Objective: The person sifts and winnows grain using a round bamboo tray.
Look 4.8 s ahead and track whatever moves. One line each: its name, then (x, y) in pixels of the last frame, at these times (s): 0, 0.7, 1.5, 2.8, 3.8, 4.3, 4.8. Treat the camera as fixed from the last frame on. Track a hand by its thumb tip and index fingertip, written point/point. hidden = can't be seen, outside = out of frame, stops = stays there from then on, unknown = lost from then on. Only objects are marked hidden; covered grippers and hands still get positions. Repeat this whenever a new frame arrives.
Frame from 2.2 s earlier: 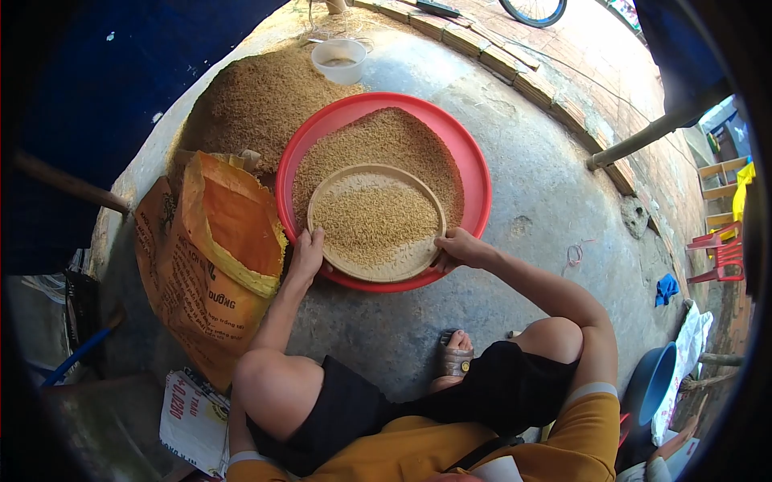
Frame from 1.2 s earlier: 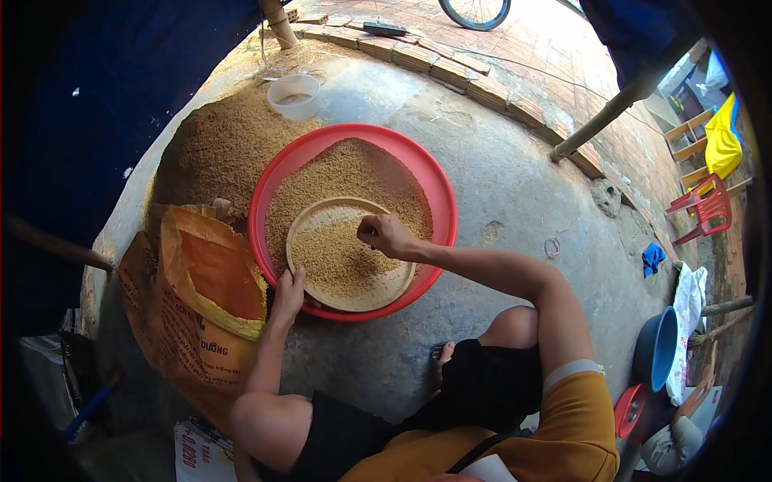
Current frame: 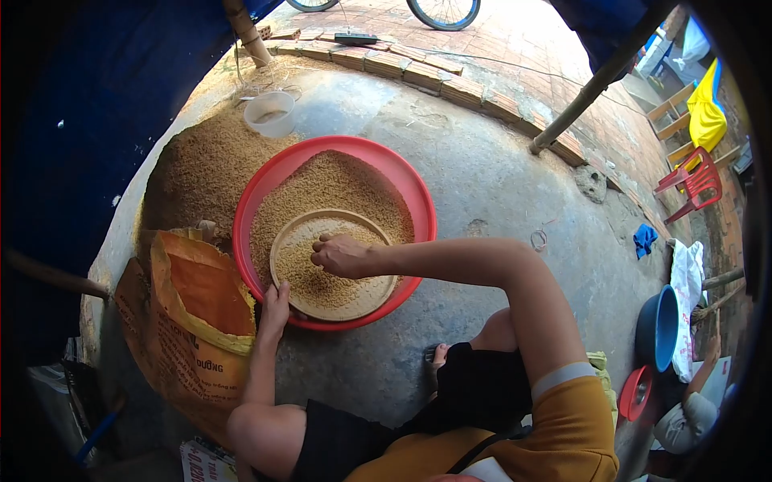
right hand: (326, 270)/(325, 263) (342, 227)/(348, 228) (355, 220)/(359, 217) (357, 223)/(350, 221) (322, 268)/(308, 269) (362, 224)/(354, 219) (321, 293)/(304, 279)

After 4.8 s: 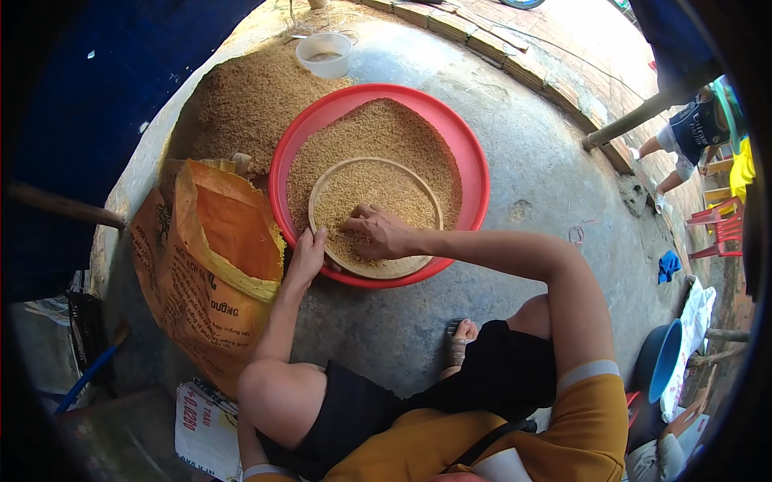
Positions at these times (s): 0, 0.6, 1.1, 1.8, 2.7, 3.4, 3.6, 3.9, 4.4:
round bamboo tray: (375, 218) (376, 218) (376, 217) (375, 218) (376, 212) (368, 207) (359, 203) stops
left hand: (320, 228)/(324, 227) (322, 228)/(329, 227) (320, 229)/(323, 229) (320, 229)/(325, 227) (316, 230)/(323, 228) (307, 232)/(311, 227) stops
right hand: (362, 246)/(346, 228) (412, 210)/(407, 194) (372, 192)/(363, 179) (396, 209)/(395, 204) (441, 194)/(448, 203) (432, 181)/(440, 182) (399, 178)/(399, 175) (359, 237)/(354, 228) (360, 237)/(359, 229)

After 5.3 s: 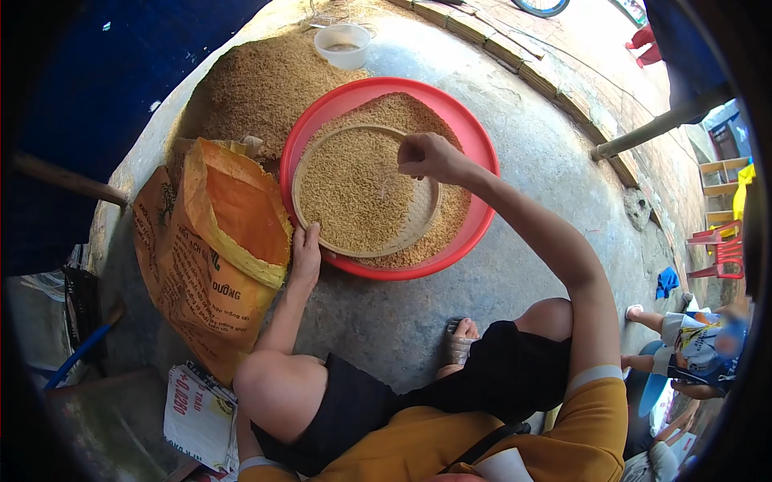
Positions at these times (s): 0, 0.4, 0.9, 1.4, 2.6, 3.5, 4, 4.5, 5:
right hand: (404, 168)/(403, 163) (392, 188)/(385, 185) (396, 168)/(391, 163) (402, 150)/(402, 151) (408, 136)/(404, 142) (397, 137)/(397, 144) (400, 134)/(396, 141) (398, 138)/(391, 136) (393, 138)/(387, 142)

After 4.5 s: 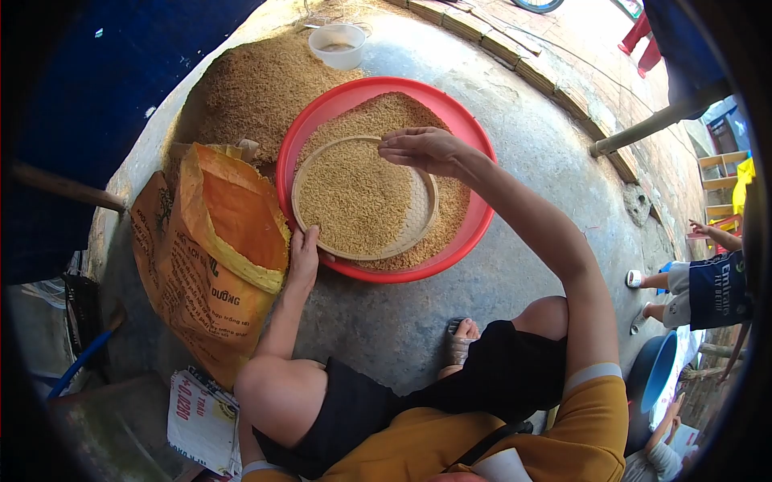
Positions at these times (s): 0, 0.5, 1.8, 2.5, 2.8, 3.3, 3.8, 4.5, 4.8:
round bamboo tray: (364, 198) (365, 197) (367, 197) (378, 203) (373, 194) (373, 194) (392, 198) (377, 193) (381, 187)
left hand: (313, 225)/(318, 217) (315, 226)/(317, 215) (313, 225)/(316, 219) (320, 227)/(317, 210) (310, 227)/(315, 217) (304, 212)/(310, 207) (328, 213)/(332, 212) (305, 206)/(312, 209) (306, 199)/(309, 191)
right hand: (395, 140)/(387, 138) (390, 140)/(384, 143) (468, 129)/(462, 129) (433, 207)/(431, 210) (432, 180)/(427, 186) (441, 197)/(435, 197) (460, 202)/(460, 207) (445, 203)/(447, 206) (452, 194)/(453, 196)

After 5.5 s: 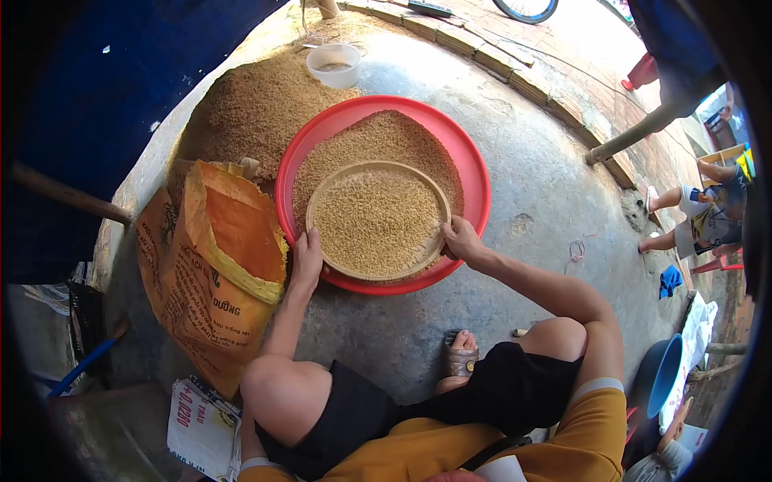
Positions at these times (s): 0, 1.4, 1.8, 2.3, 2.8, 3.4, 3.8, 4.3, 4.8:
round bamboo tray: (378, 221) (362, 208) (367, 220) (361, 223) (362, 221) (356, 211) (354, 203) (368, 201) (360, 192)
left hand: (316, 230)/(323, 232) (292, 232)/(297, 222) (298, 226)/(309, 226) (294, 229)/(306, 235) (294, 230)/(306, 234) (286, 222)/(291, 218) (280, 219)/(287, 210) (300, 207)/(311, 217) (288, 208)/(293, 200)
right hand: (441, 222)/(442, 229) (424, 212)/(424, 217) (431, 222)/(431, 236) (423, 226)/(421, 234) (426, 224)/(424, 231) (424, 223)/(422, 234) (420, 219)/(417, 224) (435, 202)/(433, 217) (433, 200)/(433, 202)

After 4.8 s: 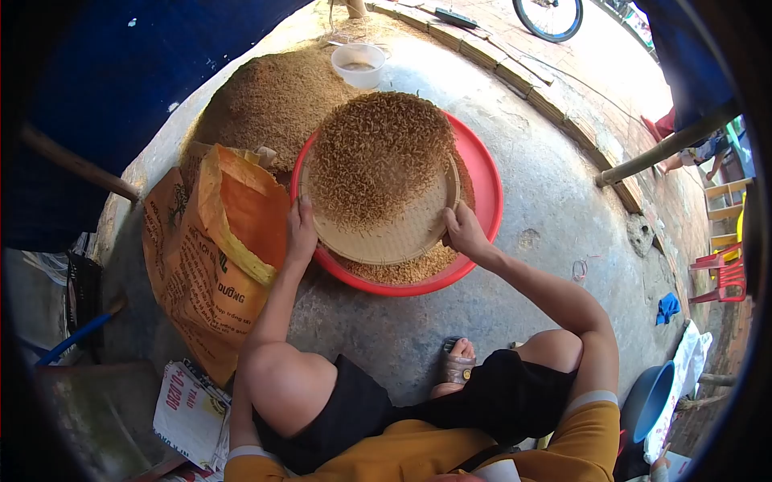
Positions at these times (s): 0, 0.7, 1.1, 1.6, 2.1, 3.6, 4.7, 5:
round bamboo tray: (379, 192) (382, 217) (379, 202) (381, 185) (384, 176) (386, 216) (382, 224) (386, 219)
left hand: (305, 200)/(310, 193) (312, 215)/(322, 219) (307, 205)/(309, 203) (306, 203)/(314, 202) (300, 193)/(309, 189) (315, 217)/(327, 224) (306, 215)/(320, 216) (322, 216)/(331, 224)
right hand: (449, 207)/(448, 208) (446, 225)/(443, 241) (445, 215)/(443, 222) (457, 208)/(453, 213) (462, 201)/(459, 209) (453, 228)/(449, 241) (441, 239)/(441, 254) (451, 235)/(447, 246)

